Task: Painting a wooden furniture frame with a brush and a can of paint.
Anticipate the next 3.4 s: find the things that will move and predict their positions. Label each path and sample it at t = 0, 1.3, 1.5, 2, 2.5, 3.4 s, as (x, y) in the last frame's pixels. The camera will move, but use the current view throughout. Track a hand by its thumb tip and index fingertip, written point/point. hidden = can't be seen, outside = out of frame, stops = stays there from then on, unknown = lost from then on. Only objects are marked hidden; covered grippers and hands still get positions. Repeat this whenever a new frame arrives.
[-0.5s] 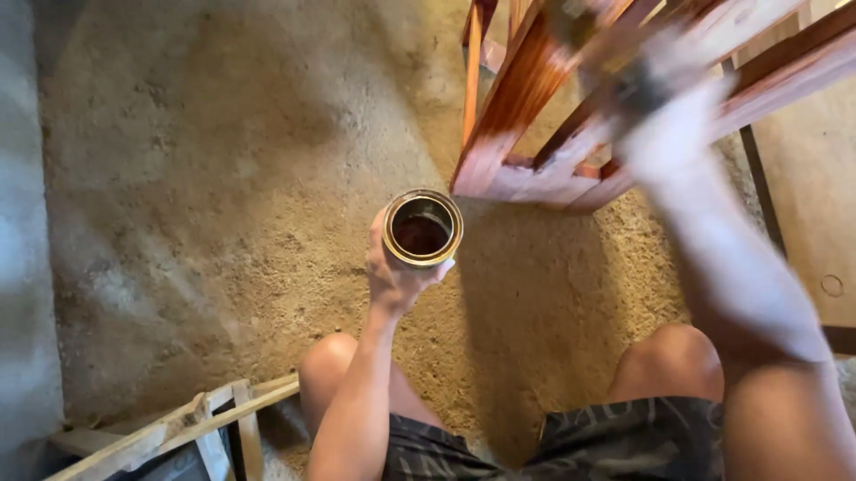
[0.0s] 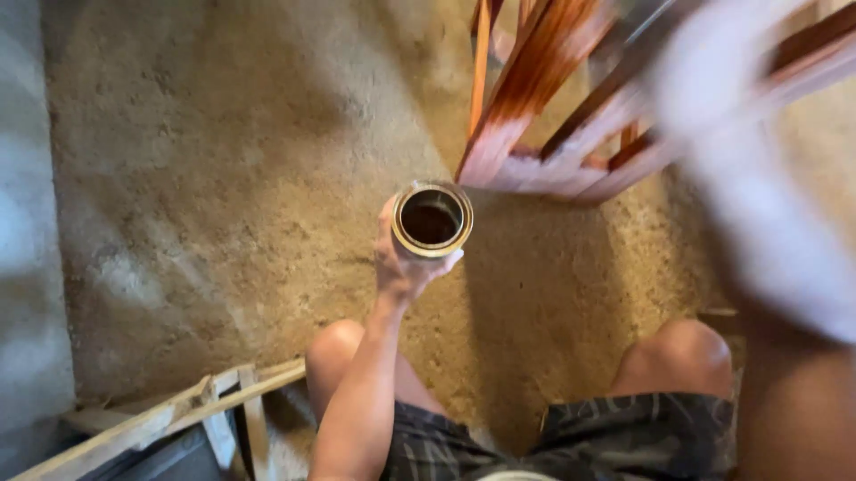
small open paint can: (431, 220) (518, 248) (526, 249) (560, 259) (642, 283) (647, 296)
yellow and black paintbrush: (642, 29) (579, 208) (607, 223) (695, 240) (724, 275) (705, 301)
left hand: (458, 251)/(401, 197) (528, 289)/(494, 217) (538, 291)/(504, 218) (565, 297)/(542, 229) (647, 306)/(633, 261) (646, 319)/(628, 270)
right hand: (649, 93)/(649, 81) (561, 218)/(578, 223) (585, 225)/(601, 228) (697, 232)/(698, 231) (715, 273)/(719, 268) (699, 293)/(708, 296)

